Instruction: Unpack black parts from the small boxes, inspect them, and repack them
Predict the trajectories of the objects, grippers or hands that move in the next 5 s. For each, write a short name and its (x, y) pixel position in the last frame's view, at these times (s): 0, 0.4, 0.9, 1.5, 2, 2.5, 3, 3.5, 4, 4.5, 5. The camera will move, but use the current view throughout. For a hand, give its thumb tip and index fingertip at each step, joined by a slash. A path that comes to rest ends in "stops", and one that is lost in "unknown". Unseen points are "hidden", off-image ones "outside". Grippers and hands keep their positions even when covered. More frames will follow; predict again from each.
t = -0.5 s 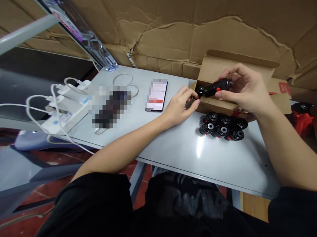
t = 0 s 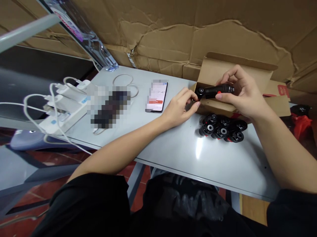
black lamp socket with red switch: (219, 91) (211, 94) (209, 96) (207, 96) (208, 97) (209, 98) (208, 94) (207, 98) (213, 91) (212, 94) (214, 92)
left hand: (197, 103)/(196, 103) (199, 104)/(198, 97) (199, 104)/(200, 94) (201, 103)/(201, 94) (201, 102)/(200, 95) (201, 100)/(201, 93) (199, 100)/(198, 92) (204, 105)/(201, 97) (201, 99)/(200, 96) stops
right hand: (210, 96)/(213, 84) (207, 98)/(208, 91) (204, 107)/(207, 93) (205, 102)/(209, 93) (203, 106)/(210, 94) (203, 109)/(210, 94) (205, 105)/(215, 91) (206, 107)/(210, 93) (204, 107)/(211, 86) (205, 105)/(211, 84) (205, 101)/(209, 84)

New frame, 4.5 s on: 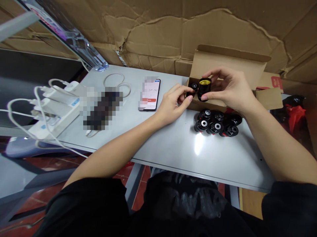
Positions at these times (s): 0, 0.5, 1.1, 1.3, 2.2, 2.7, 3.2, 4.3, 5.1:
black lamp socket with red switch: (204, 89) (207, 86) (206, 86) (207, 83) (204, 85) (197, 94) (192, 96) hidden hidden
black lamp socket with red switch: (201, 125) (201, 125) (201, 125) (201, 125) (201, 125) (201, 125) (201, 125) (201, 127) (223, 76)
left hand: (192, 96)/(193, 93) (192, 96)/(194, 93) (193, 100)/(192, 89) (190, 99)/(190, 94) (190, 99)/(189, 99) (191, 101)/(191, 96) (190, 100)/(193, 98) (196, 108)/(195, 99) (201, 110)/(191, 101)
right hand: (197, 101)/(203, 79) (197, 97)/(201, 79) (196, 95)/(199, 77) (197, 93)/(202, 75) (197, 92)/(201, 75) (196, 100)/(192, 92) (202, 99)/(196, 97) (200, 128)/(194, 129) (213, 83)/(216, 71)

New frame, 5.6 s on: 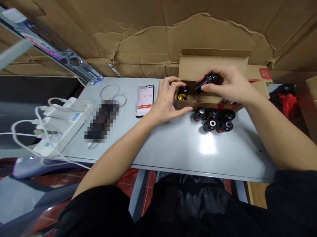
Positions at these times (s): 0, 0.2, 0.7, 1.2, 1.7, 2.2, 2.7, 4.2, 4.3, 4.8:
black lamp socket with red switch: (207, 82) (201, 85) (199, 86) (199, 87) (198, 90) (199, 86) stops
left hand: (192, 111)/(185, 86) (185, 100)/(182, 90) (185, 103)/(187, 98) (185, 105)/(189, 99) (183, 101)/(183, 96) (178, 92)/(175, 97) (178, 94)/(177, 95) stops
right hand: (198, 92)/(198, 84) (196, 96)/(192, 84) (194, 98)/(190, 84) (193, 98)/(189, 87) (194, 100)/(188, 89) (192, 97)/(190, 86) (191, 97)/(190, 85) stops

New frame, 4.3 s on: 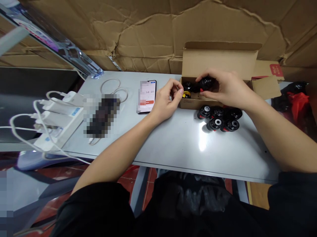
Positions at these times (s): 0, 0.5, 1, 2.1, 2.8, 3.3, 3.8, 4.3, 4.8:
black lamp socket with red switch: (206, 84) (206, 83) (207, 83) (198, 96) stops
black lamp socket with red switch: (204, 113) (204, 113) (204, 113) (204, 113) (204, 113) (204, 113) (193, 118) (188, 120) (207, 76)
right hand: (195, 96)/(194, 84) (196, 96)/(193, 83) (198, 96)/(194, 83) (197, 97)/(196, 96) (194, 98)/(194, 97) (200, 95)/(198, 91) (197, 116)/(193, 122) (192, 122)/(186, 125) (200, 79)/(198, 75)

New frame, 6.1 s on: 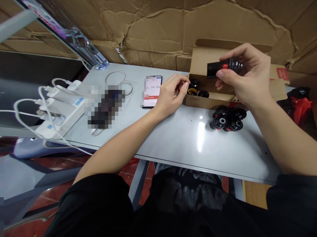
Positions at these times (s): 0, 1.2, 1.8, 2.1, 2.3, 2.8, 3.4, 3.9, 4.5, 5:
black lamp socket with red switch: (224, 68) (219, 68) (218, 74) (217, 74) (215, 73) (213, 74) (215, 75) (213, 76) (212, 78) (204, 86)
right hand: (208, 76)/(220, 65) (214, 80)/(224, 64) (206, 85)/(221, 69) (204, 89)/(221, 69) (203, 87)/(220, 67) (205, 91)/(215, 65) (204, 92)/(216, 63) (204, 91)/(209, 68) (204, 87)/(205, 73) (207, 94)/(202, 84)

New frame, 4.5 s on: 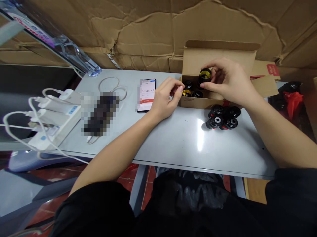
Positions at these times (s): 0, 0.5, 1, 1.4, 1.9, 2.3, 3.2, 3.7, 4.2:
black lamp socket with red switch: (205, 77) (198, 86) stops
black lamp socket with red switch: (214, 122) (214, 122) (214, 122) (200, 125) (209, 94) (217, 74) (218, 81) stops
left hand: (182, 87)/(183, 90) (182, 88)/(184, 89) (182, 89)/(183, 88) (179, 86)/(181, 86) (176, 83)/(183, 86) (179, 83)/(184, 87) (183, 88)/(185, 85) stops
right hand: (197, 86)/(197, 72) (201, 93)/(196, 84) unknown

